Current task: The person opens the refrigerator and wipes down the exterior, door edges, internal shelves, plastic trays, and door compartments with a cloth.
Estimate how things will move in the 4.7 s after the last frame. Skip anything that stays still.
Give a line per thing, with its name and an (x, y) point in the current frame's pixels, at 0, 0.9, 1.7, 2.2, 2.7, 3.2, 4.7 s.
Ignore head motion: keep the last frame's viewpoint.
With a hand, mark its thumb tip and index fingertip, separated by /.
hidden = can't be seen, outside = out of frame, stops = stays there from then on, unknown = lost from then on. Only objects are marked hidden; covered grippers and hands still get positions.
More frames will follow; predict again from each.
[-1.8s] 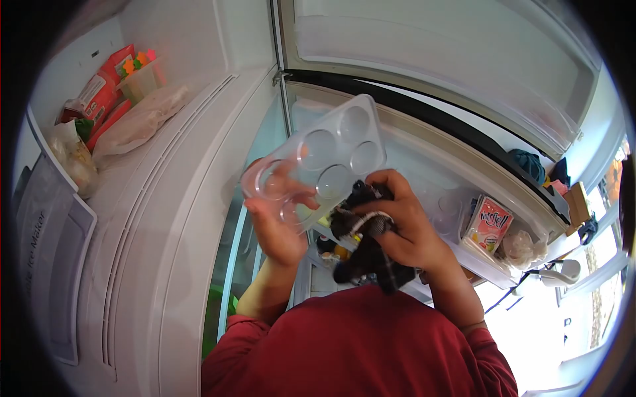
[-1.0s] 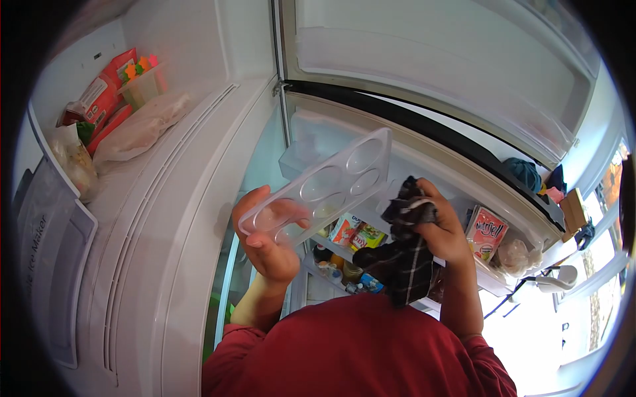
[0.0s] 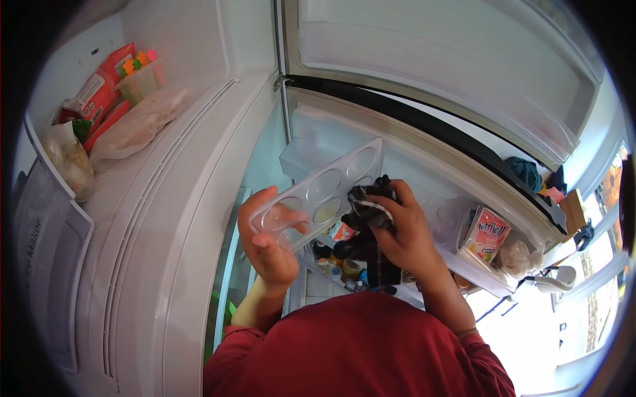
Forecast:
clear plastic egg tray: (320, 196) (341, 193) (386, 195) (384, 197) (369, 200) (367, 219) (390, 244)
black plaid cloth: (371, 228) (376, 207) (399, 268) (398, 277) (399, 280) (391, 222) (399, 293)
left hand: (254, 245)/(268, 187) (275, 239)/(293, 185) (333, 194)/(333, 178) (341, 194)/(336, 178) (324, 208)/(317, 190) (329, 236)/(324, 203) (330, 213)/(345, 199)
right hand: (376, 229)/(367, 197) (371, 223)/(370, 182) (448, 193)/(423, 185) (450, 199)/(414, 194) (439, 214)/(406, 211) (386, 242)/(386, 205) (401, 250)/(385, 220)

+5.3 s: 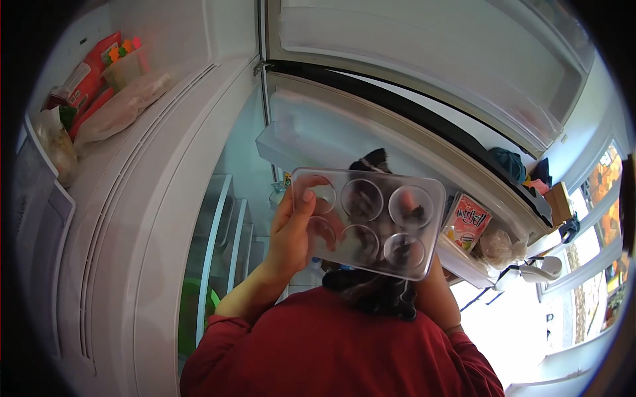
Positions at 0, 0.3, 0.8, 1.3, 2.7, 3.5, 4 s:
clear plastic egg tray: (365, 221) (368, 225) (361, 218) (309, 169) (317, 146) (321, 156) (310, 150)
black plaid cloth: (376, 273) (372, 275) (368, 270) (404, 206) (470, 234) (466, 237) (453, 246)
left hand: (302, 191)/(320, 179) (307, 193)/(326, 180) (302, 188)/(319, 178) (261, 177)/(274, 161) (292, 121)/(293, 122) (322, 135)/(313, 128) (372, 180)/(355, 178)
right hand: (399, 199)/(379, 186) (385, 217)/(364, 191) (372, 222)/(353, 194) (441, 163)/(416, 147) (516, 196)/(539, 172) (504, 201)/(526, 168) (500, 211)/(525, 182)

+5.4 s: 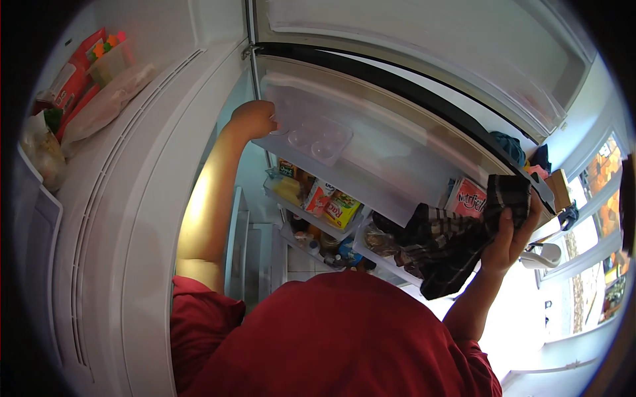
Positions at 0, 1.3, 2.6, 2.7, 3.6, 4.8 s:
clear plastic egg tray: (310, 134) (307, 147) stops
black plaid cloth: (459, 236) (371, 145) (307, 114) (299, 110) (304, 114) (440, 126)
left hand: (276, 125)/(268, 119) (359, 184)/(351, 167) (352, 182)/(350, 165) (352, 182)/(350, 166) (354, 185)/(350, 167) (371, 126)/(367, 116)
right hand: (507, 211)/(528, 185) (340, 80)/(333, 71) (282, 81)/(275, 72) (276, 76)/(271, 68) (277, 76)/(275, 71) (502, 127)/(511, 111)

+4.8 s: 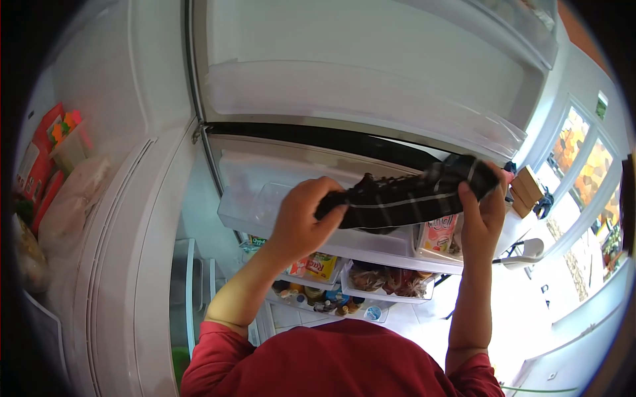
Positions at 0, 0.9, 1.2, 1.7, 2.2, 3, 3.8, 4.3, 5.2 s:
black plaid cloth: (407, 198) (410, 120) (391, 101) (345, 100) (372, 98) (273, 100) (389, 106) (430, 112) (420, 121)
left hand: (342, 207)/(337, 198) (304, 40)/(294, 39) (364, 49)/(360, 34) (336, 72)/(317, 64) (365, 79)/(346, 66) (270, 56)/(251, 62) (387, 78)/(361, 74) (417, 118)/(405, 86) (407, 120)/(387, 79)
right hand: (466, 185)/(475, 165) (509, 131)/(519, 114) (460, 94)/(455, 81) (362, 85)/(372, 73) (401, 84)/(406, 74) (279, 79)/(291, 67) (444, 100)/(449, 92) (470, 108)/(472, 101) (522, 159)/(533, 162)

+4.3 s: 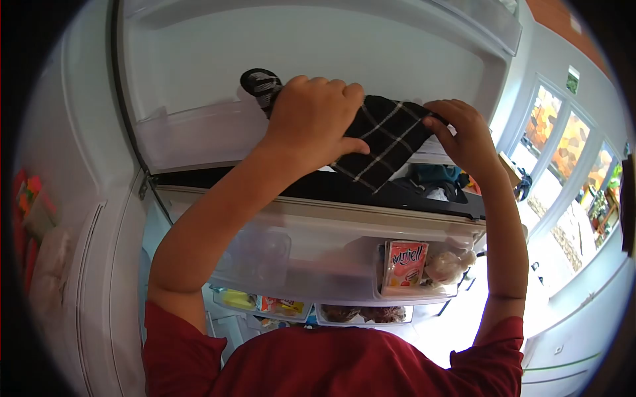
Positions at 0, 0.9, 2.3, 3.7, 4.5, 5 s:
black plaid cloth: (378, 134) (364, 149) (462, 161) (334, 121) stops
small red-orange packet: hidden (462, 157) hidden (453, 150) (485, 144) (486, 149)
left hand: (361, 144)/(341, 108) (347, 152)/(315, 107) (456, 161)/(442, 131) (319, 95)/(291, 95) (306, 101)/(274, 93) (301, 98)/(271, 84)
right hand: (427, 120)/(430, 110) (495, 167)/(508, 168) (525, 193)/(527, 190) (441, 120)/(426, 124) (492, 133)/(479, 116) (490, 138)/(482, 120)

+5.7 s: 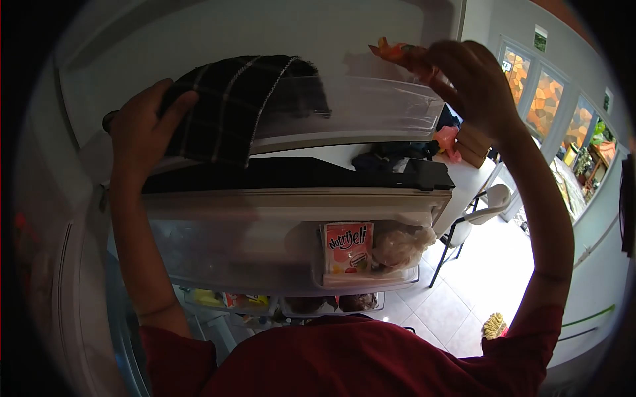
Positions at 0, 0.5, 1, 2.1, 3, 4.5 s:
black plaid cloth: (234, 107) (238, 105) (233, 106) (384, 108) (327, 64) (440, 22)
small red-orange packet: (399, 58) (401, 65) (398, 71) hidden hidden (414, 86)
left hand: (194, 95)/(169, 83) (202, 94)/(172, 85) (201, 94)/(173, 84) (381, 98)/(351, 81) (252, 78)/(231, 66) (240, 121)/(209, 113)
right hand: (429, 77)/(420, 55) (425, 94)/(415, 79) (414, 75)/(414, 61) (428, 58)/(425, 53) (383, 27)/(388, 15) (464, 46)/outside

